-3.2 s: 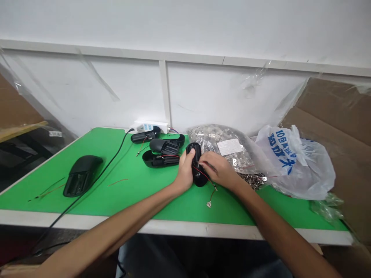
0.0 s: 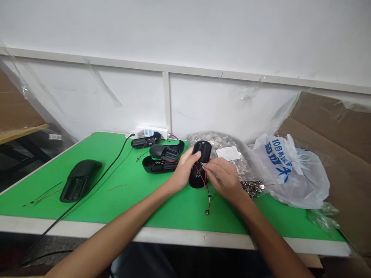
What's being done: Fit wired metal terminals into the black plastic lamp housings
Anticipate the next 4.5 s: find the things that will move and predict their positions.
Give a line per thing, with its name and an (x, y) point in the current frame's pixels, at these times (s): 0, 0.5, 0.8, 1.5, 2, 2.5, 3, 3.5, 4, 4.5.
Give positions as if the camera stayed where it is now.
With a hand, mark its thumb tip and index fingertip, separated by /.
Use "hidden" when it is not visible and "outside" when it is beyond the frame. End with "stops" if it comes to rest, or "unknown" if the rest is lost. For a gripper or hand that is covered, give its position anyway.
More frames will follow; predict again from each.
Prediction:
left hand: (203, 152)/(208, 149) (203, 151)/(207, 151) (204, 152)/(207, 150) (204, 153)/(207, 151) (203, 152)/(206, 150) (202, 152)/(207, 150) (203, 152)/(206, 149) (204, 152)/(204, 152) (204, 152)/(203, 157) (203, 154)/(202, 156)

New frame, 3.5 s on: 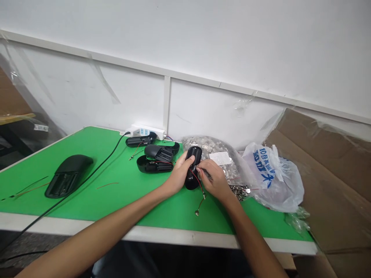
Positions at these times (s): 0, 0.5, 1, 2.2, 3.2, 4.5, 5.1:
red wire with metal terminal: (198, 180) (198, 181) (199, 181) (198, 180) (199, 180) (202, 175) (203, 171)
left hand: (198, 156)/(198, 155) (198, 156)/(196, 160) (197, 157)/(196, 159) (195, 158)/(194, 159) (194, 158)/(193, 159) (190, 157)/(192, 158) (189, 154)/(192, 153)

